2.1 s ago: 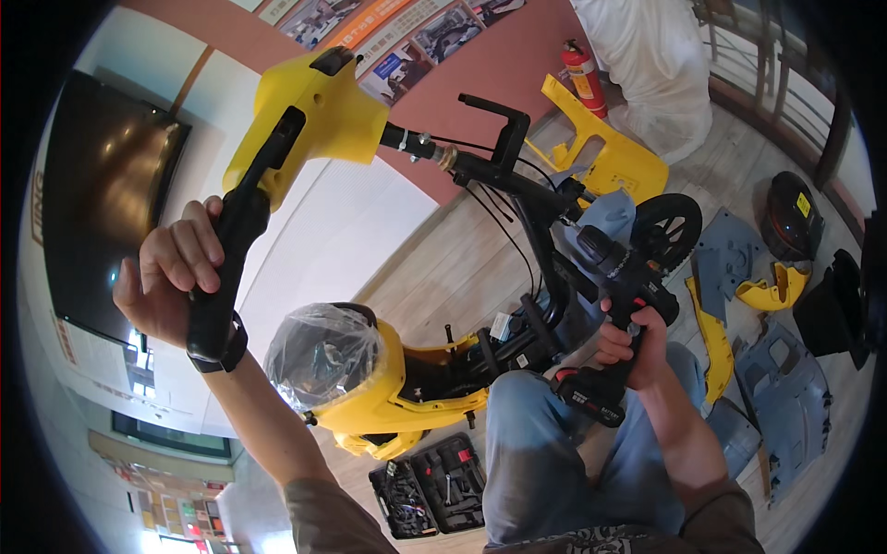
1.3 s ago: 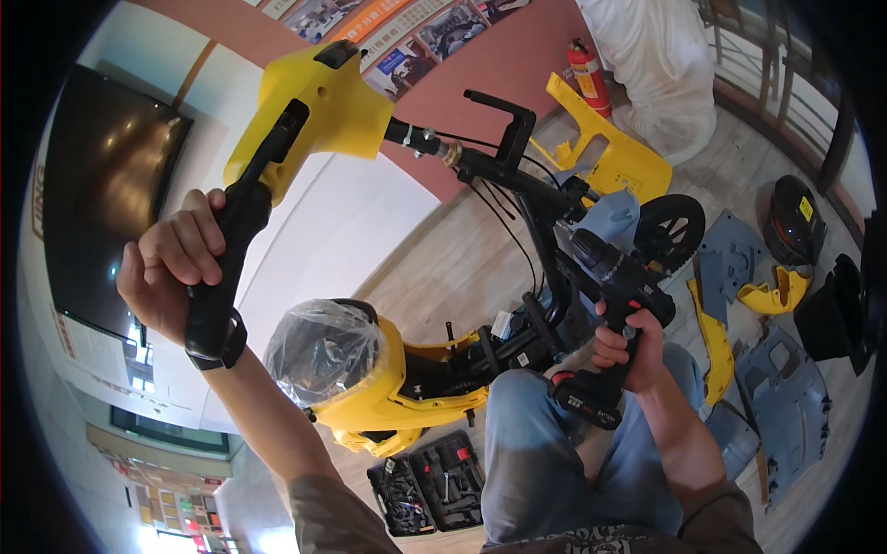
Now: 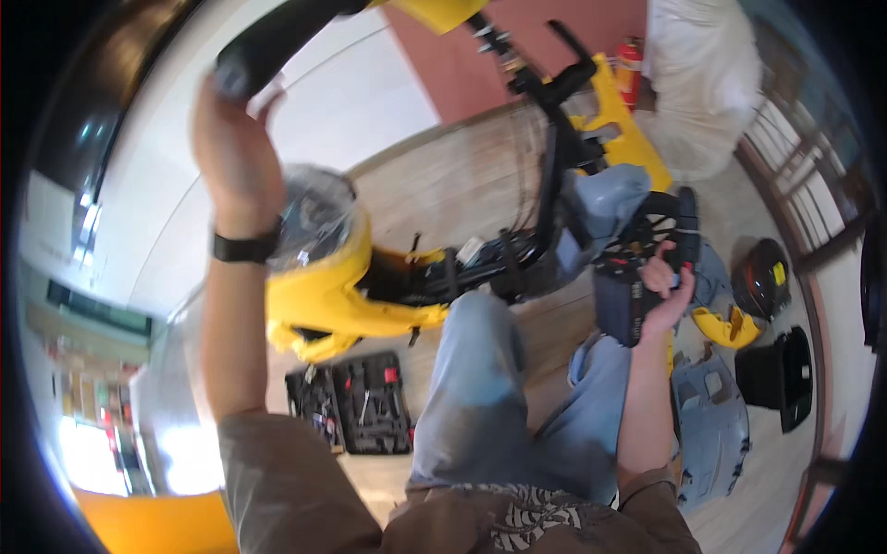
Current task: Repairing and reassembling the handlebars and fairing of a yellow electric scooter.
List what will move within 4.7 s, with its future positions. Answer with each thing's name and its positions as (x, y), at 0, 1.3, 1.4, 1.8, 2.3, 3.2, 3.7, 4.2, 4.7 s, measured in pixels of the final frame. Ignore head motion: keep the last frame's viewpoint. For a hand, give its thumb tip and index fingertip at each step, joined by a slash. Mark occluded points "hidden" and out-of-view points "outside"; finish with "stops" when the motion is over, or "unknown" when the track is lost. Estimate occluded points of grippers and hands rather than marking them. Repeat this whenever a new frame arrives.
black cordless drill: (671, 249) (736, 277) (740, 279) (738, 282) (741, 275) (745, 264) (750, 269) (727, 278) (712, 277)
left hand: (202, 88)/(237, 66) (413, 422)/(414, 423) (411, 434)/(412, 435) (411, 433)/(411, 436) (412, 418)/(413, 423) (408, 435)/(402, 438) (409, 437)/(411, 436) (411, 436)/(414, 436) (374, 413)/(372, 411)

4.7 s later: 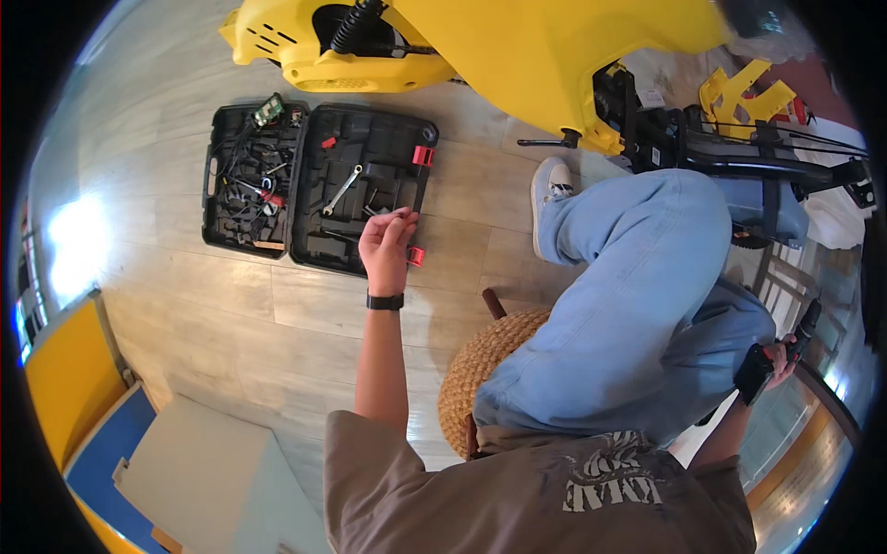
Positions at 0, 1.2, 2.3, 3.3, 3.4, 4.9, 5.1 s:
black cordless drill: (793, 345) (749, 394) (745, 394) (749, 387) (750, 387) hidden hidden
small dark screw: (406, 215) (779, 438) (783, 415) (792, 412) (792, 411) hidden hidden
left hand: (399, 221)/(396, 217) (768, 448)/(787, 432) (774, 428)/(787, 411) (790, 436)/(792, 392) (789, 437)/(794, 387) unknown
right hand: (792, 361)/(793, 338) (739, 434)/(715, 411) (729, 429)/(719, 402) stops

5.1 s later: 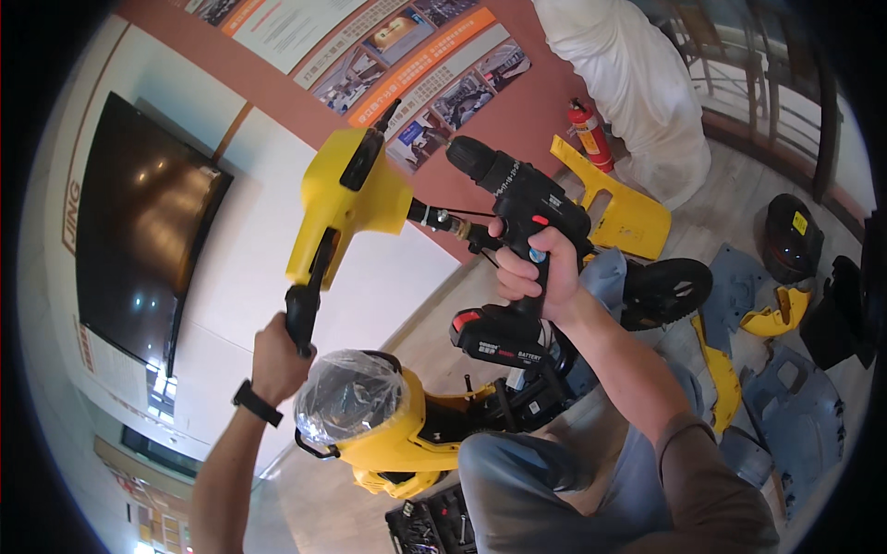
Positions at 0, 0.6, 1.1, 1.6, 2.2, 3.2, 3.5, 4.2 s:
black cordless drill: (529, 211) (493, 182) (480, 182) (537, 168) (633, 166) (518, 157) (544, 145) (530, 134)
scooter handlebar with yellow fairing: (349, 187) (331, 198) (326, 203) (345, 190) (341, 207) (351, 181) stops
small dark screw: (422, 156) (416, 130) (409, 134) hidden hidden (411, 184) hidden hidden
left hand: (301, 343)/(292, 335) (298, 359)/(292, 346) (300, 364)/(289, 339) (315, 355)/(308, 326) (313, 373)/(304, 358) (373, 148)/(358, 156) (369, 140)/(364, 162) (355, 140)/(377, 173)
right hand: (539, 236)/(498, 232) (487, 201)/(459, 201) (475, 199)/(448, 201) (526, 201)/(490, 177) (619, 191)/(613, 170) (516, 162)/(501, 145) (537, 154)/(525, 139) (532, 140)/(520, 126)

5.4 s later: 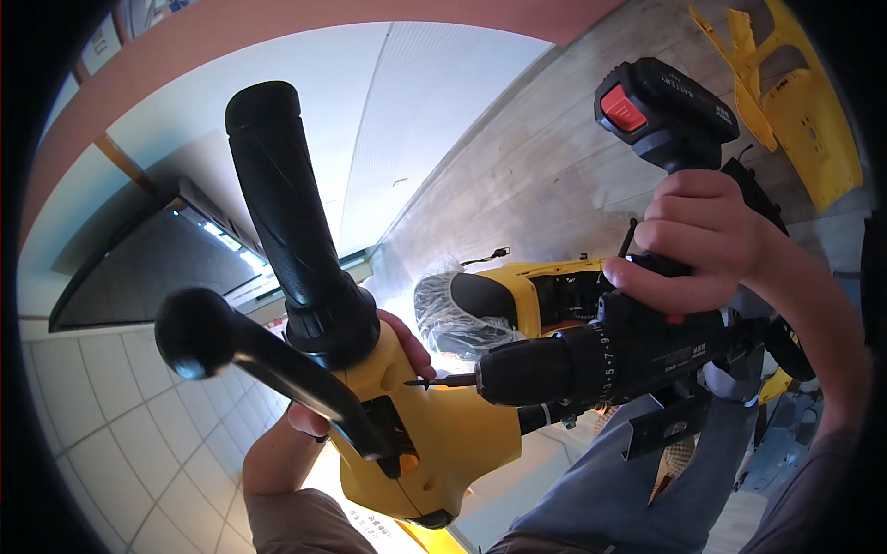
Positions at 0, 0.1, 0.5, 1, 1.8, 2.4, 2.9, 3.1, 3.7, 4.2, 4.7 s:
black cordless drill: (649, 332) (649, 332) (640, 336) (636, 331) (594, 308) (560, 276) (561, 281) (559, 289) (582, 306) (570, 324) (557, 326)
scooter handlebar with yellow fairing: (423, 443) (424, 443) (409, 446) (397, 449) (398, 452) (403, 459) (406, 444) (407, 444) (395, 455) (412, 452) (423, 440)
small dark screw: (414, 384) (416, 381) (441, 374) hidden hidden hidden hidden hidden hidden hidden hidden
left hand: (302, 445)/(403, 330) (303, 443)/(397, 303) (338, 423)/(374, 311) (383, 468)/(367, 307) (359, 423)/(382, 299) (354, 458)/(370, 326) (358, 412)/(388, 309) (362, 414)/(379, 306) (380, 441)/(385, 298) (337, 436)/(397, 313) (343, 355)/(392, 342)
right hand: (634, 247)/(615, 272) (635, 249)/(615, 269) (629, 257)/(609, 277) (615, 251)/(597, 270) (573, 241)/(551, 247) (545, 202)/(523, 214) (546, 196)/(529, 223) (551, 200)/(524, 228) (565, 221)/(541, 241) (551, 250)/(530, 266) (557, 242)/(540, 275)

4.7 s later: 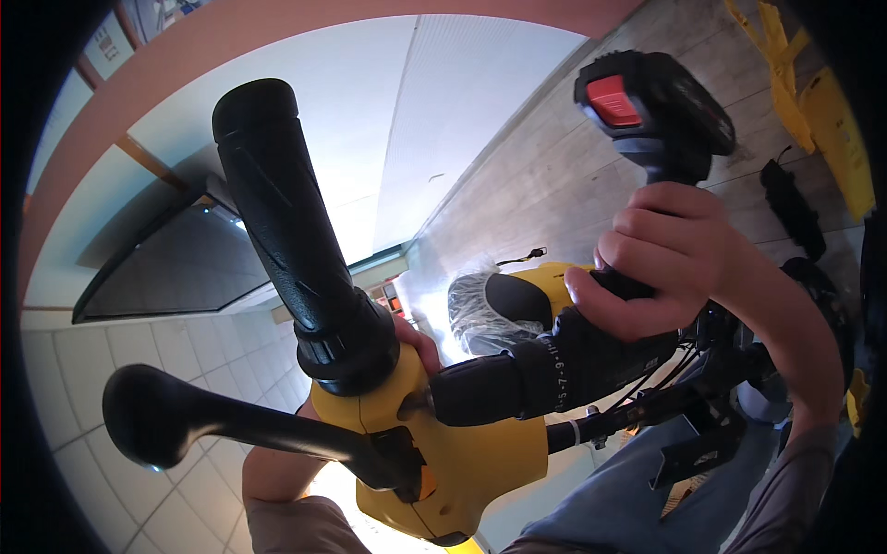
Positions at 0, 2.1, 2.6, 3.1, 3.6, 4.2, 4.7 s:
black cordless drill: (596, 346) (830, 259) (609, 230) (582, 225) (630, 287) (744, 535) hidden
scooter handlebar with yellow fairing: (443, 457) (432, 474) (440, 484) (436, 482) (433, 482) (440, 479) (440, 479)
left hand: (364, 366)/(418, 352) (381, 370)/(400, 300) (462, 440)/(427, 319) (454, 448)/(418, 320) (435, 427)/(408, 314) outside (262, 550)/(270, 498)
right hand: (600, 251)/(581, 289) (762, 355)/(763, 303) (550, 322)/(543, 257) (537, 320)/(533, 262) (563, 393)/(561, 318) outside/(701, 505) (765, 553)/(813, 484)

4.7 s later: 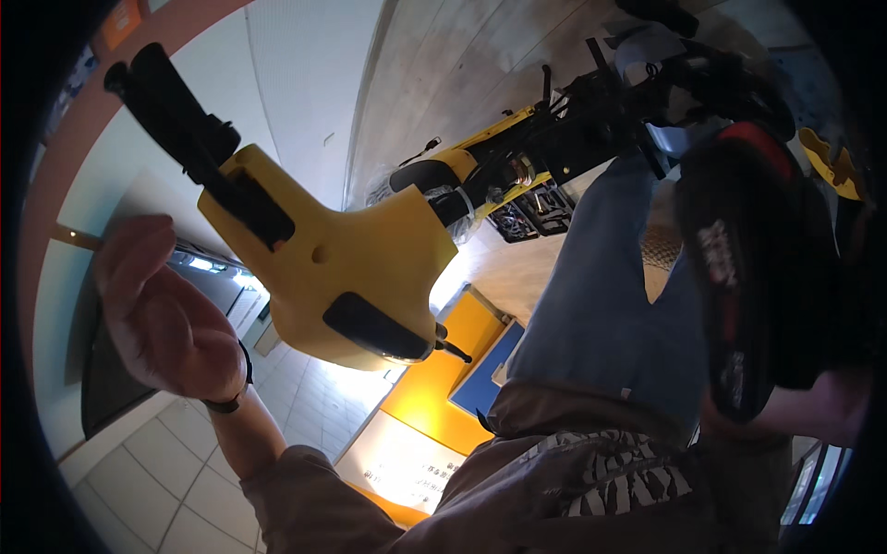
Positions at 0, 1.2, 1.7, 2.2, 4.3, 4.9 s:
black cordless drill: (790, 277) (420, 236) (470, 251) outside (739, 298) (730, 182)
scooter handlebar with yellow fairing: (353, 277) (334, 299) (343, 298) (361, 269) (379, 256) (379, 256)
left hand: (163, 330)/(159, 229) (331, 317)/(305, 304) (332, 335)/(309, 304) (278, 208)/(297, 180) unknown
right hand: (776, 183)/(775, 123) (267, 185)/(245, 162) (301, 203)/(242, 182) (771, 539)/outside (716, 296)/(716, 292) (744, 200)/(732, 187)

